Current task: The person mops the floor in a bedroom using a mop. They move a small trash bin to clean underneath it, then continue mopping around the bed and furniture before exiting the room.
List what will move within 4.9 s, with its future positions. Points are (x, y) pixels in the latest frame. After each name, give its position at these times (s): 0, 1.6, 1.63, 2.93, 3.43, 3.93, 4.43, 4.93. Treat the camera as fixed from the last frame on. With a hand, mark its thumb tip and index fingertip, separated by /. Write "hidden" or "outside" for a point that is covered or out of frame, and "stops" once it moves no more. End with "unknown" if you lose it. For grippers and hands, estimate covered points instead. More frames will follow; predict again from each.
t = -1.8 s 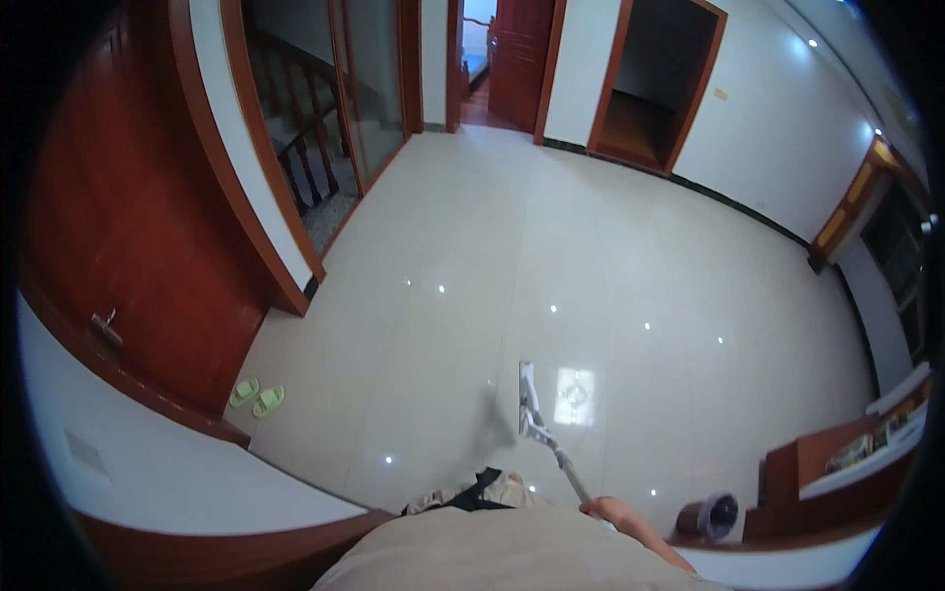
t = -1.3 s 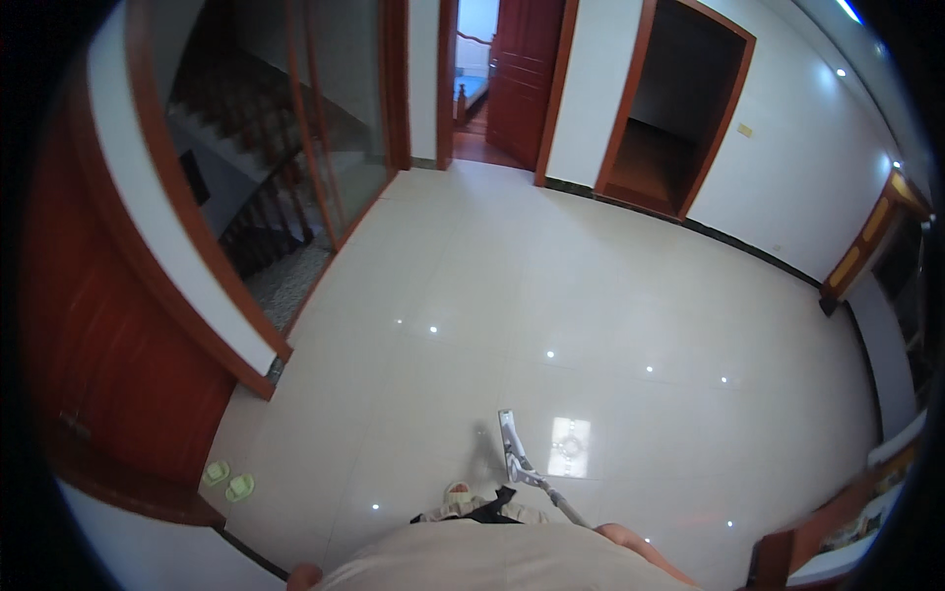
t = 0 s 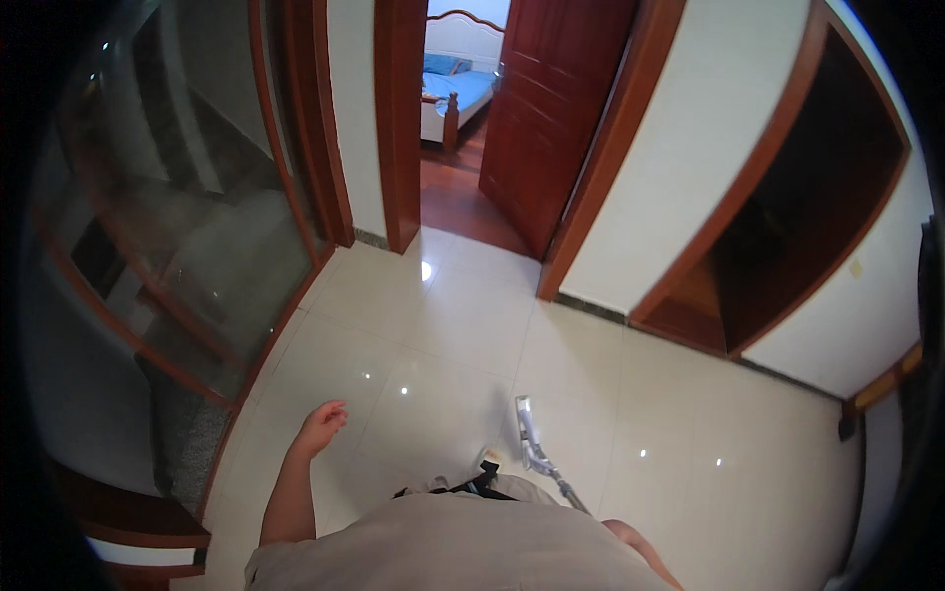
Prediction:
white sponge mop: (546, 467) (485, 111) (486, 111) (507, 97) (528, 82) (542, 73) (560, 78) (560, 86)
left hand: (337, 426)/(339, 417) (426, 173)/(424, 174) (430, 166)/(428, 167) (443, 103)/(445, 105) (470, 94)/(471, 96) (535, 76)/(542, 76) (559, 87)/(561, 87) (557, 94)/(559, 94)
right hand: (589, 536)/(587, 540) (506, 109)/(509, 110) (506, 110)/(509, 111) (506, 100)/(505, 101) (532, 83)/(531, 83) (546, 73)/(544, 74) (563, 70)/(560, 73) (561, 79)/(559, 82)

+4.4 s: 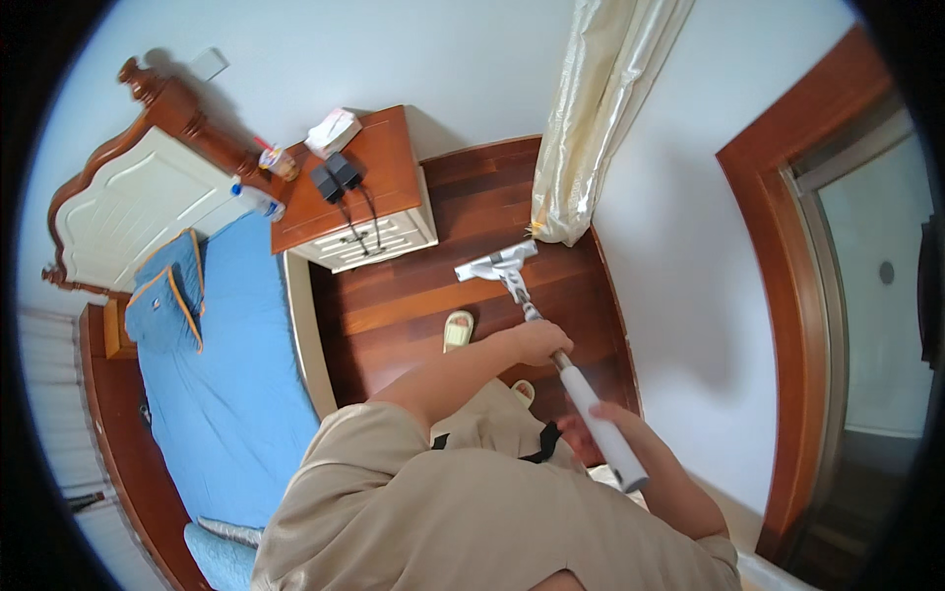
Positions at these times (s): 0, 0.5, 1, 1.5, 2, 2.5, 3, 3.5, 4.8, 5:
white sponge mop: (533, 316) (483, 192) (515, 289) (520, 213) (539, 268) (566, 418) (541, 214) (569, 254) (575, 451) (549, 350)
left hand: (552, 364)/(560, 359) (493, 235)/(500, 232) (525, 365)/(525, 365) (533, 268)/(539, 265) (540, 319)/(539, 320) (545, 494)/(548, 495) (539, 257)/(546, 255) (566, 296)/(571, 301) (540, 507)/(543, 507) (533, 407)/(536, 406)
right hand: (589, 416)/(570, 410) (513, 253)/(505, 255) (567, 411)/(556, 423) (574, 326)/(569, 326) (570, 379)/(561, 393) (559, 577)/(546, 587) (583, 300)/(578, 318) (606, 344)/(599, 358) outside (548, 499)/(536, 504)

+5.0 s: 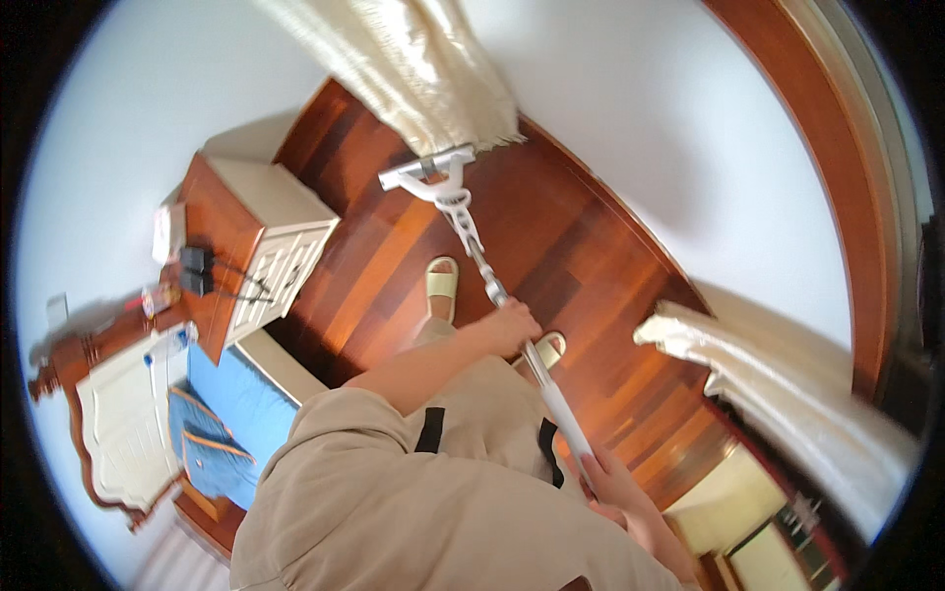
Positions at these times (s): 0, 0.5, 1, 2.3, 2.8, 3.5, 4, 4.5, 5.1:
white sponge mop: (489, 276) (346, 193) (486, 311) (416, 325) (353, 350) (395, 287) (508, 322) (357, 196) (534, 345)
left hand: (518, 344)/(520, 340) (389, 222)/(389, 216) (546, 363)/(546, 357) (483, 322)/(487, 318) (410, 336)/(408, 333) (469, 279)/(469, 273) (571, 373)/(574, 367) (402, 222)/(404, 219) (566, 429)/(573, 425)
right hand: (581, 456)/(574, 464) (425, 291)/(441, 300) (619, 445)/(632, 432) (557, 332)/(566, 319) (442, 329)/(447, 312) (535, 264)/(557, 258) (656, 435)/(664, 437) (452, 294)/(468, 292) (628, 511)/(643, 500)

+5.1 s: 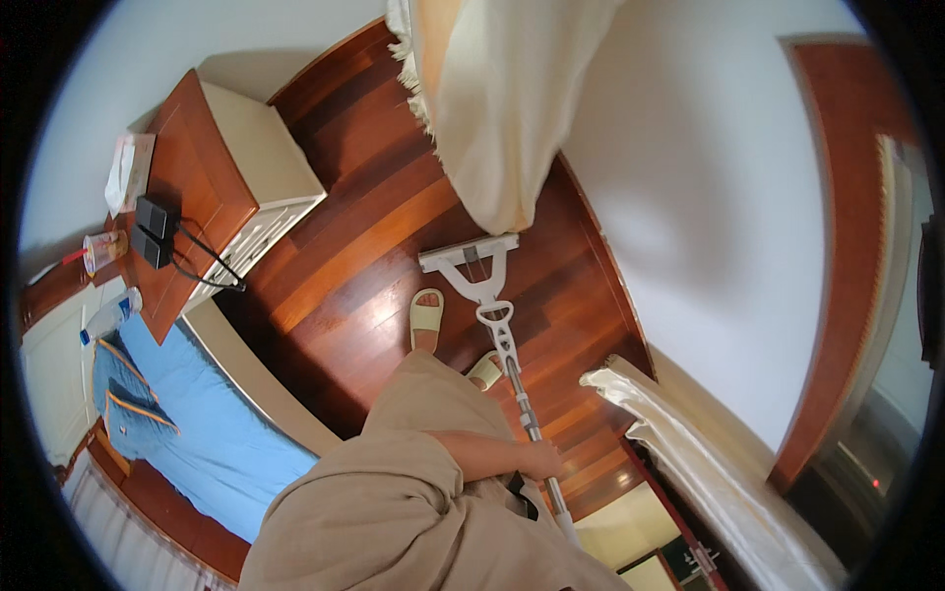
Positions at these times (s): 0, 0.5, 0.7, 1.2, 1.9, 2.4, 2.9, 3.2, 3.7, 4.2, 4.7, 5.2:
white sponge mop: (520, 394) (547, 401) (547, 403) (532, 364) (522, 116) (568, 258) (624, 475) (608, 446) (461, 342) (450, 357) (446, 506) (335, 473)
cream curtain with gold stripes: (495, 89) outside outside outside (429, 145) stops
left hand: (535, 476)/(542, 473) (597, 186)/(642, 118) outside outside (258, 67)/(290, 13) (571, 325)/(584, 317) (616, 536)/(617, 535) (598, 515)/(597, 514) (468, 421)/(486, 421) (487, 486)/(493, 485) outside (420, 540)/(416, 528)
right hand: (587, 554)/(596, 545) (570, 470)/(574, 454) (570, 482)/(573, 465) (576, 569)/(577, 552) (615, 292)/(619, 294) (610, 378)/(602, 383) (639, 570)/(629, 580) (615, 561)/(610, 562) (475, 427)/(474, 411) (455, 356)/(463, 340) (458, 525)/(466, 509) (347, 454)/(349, 449)

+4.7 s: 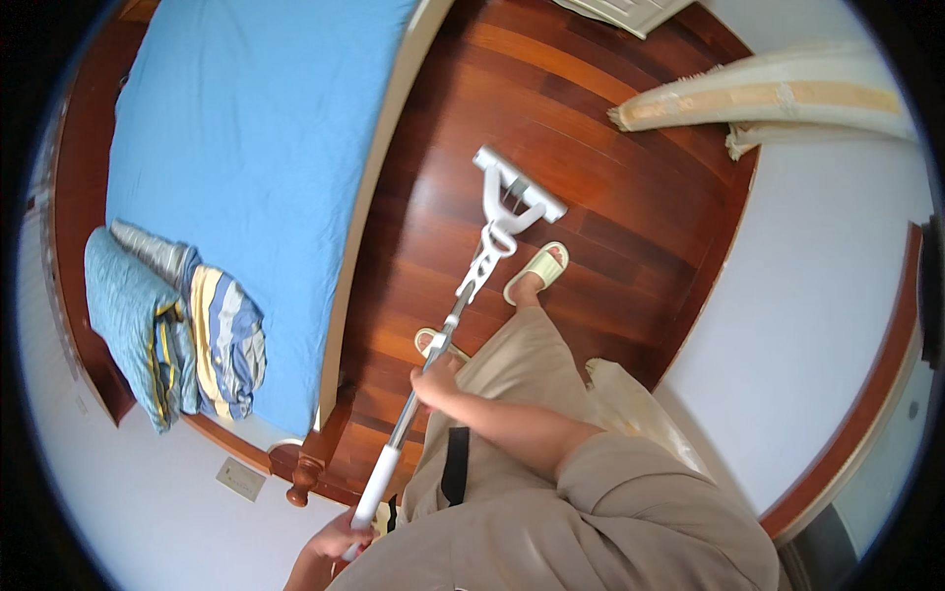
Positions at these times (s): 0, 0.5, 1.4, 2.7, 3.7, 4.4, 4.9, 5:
white sponge mop: (450, 322) (440, 119) (391, 328) (436, 281) (417, 415) (417, 505) (507, 316) (522, 281)
left hand: (381, 532)/(376, 518) (421, 316)/(423, 298) (431, 485)/(432, 474) (446, 459)/(448, 436) (430, 542)/(430, 532) outside (434, 505)/(425, 494) (454, 479)/(443, 464)
right hand: (419, 366)/(447, 356) (445, 139)/(452, 138) (406, 364)/(420, 326) (440, 300)/(449, 277) (415, 443)/(434, 434) (416, 539)/(412, 532) (462, 441)/(459, 429) (480, 377)/(480, 368)

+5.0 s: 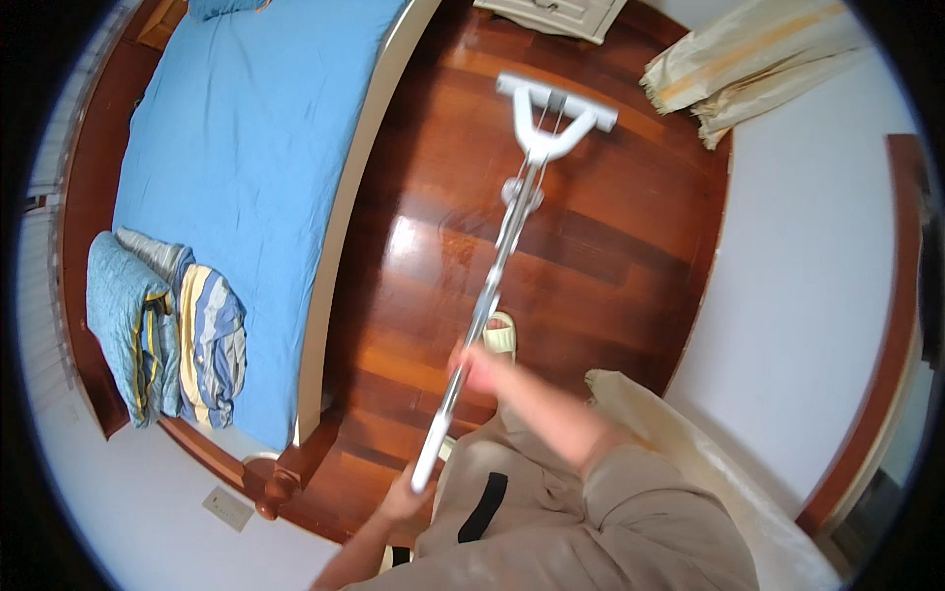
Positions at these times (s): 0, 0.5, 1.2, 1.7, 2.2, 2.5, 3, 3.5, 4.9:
white sponge mop: (501, 262) (540, 182) (402, 508) (508, 359) (591, 286) (486, 437) (438, 502) (645, 335) (517, 539)
left hand: (434, 489)/(423, 473) (540, 333)/(533, 331) outside (457, 529)/(456, 517) (554, 447)/(550, 441) (425, 573)/(423, 568) outside (607, 457)/(602, 452) (410, 574)/(409, 568)
right hand: (459, 363)/(460, 354) (534, 188)/(540, 200) (384, 542)/(396, 543) (483, 389)/(486, 388) (570, 303)/(578, 302) (456, 457)/(457, 462) (412, 537)/(414, 536) (629, 335)/(634, 331) (492, 513)/(491, 511)

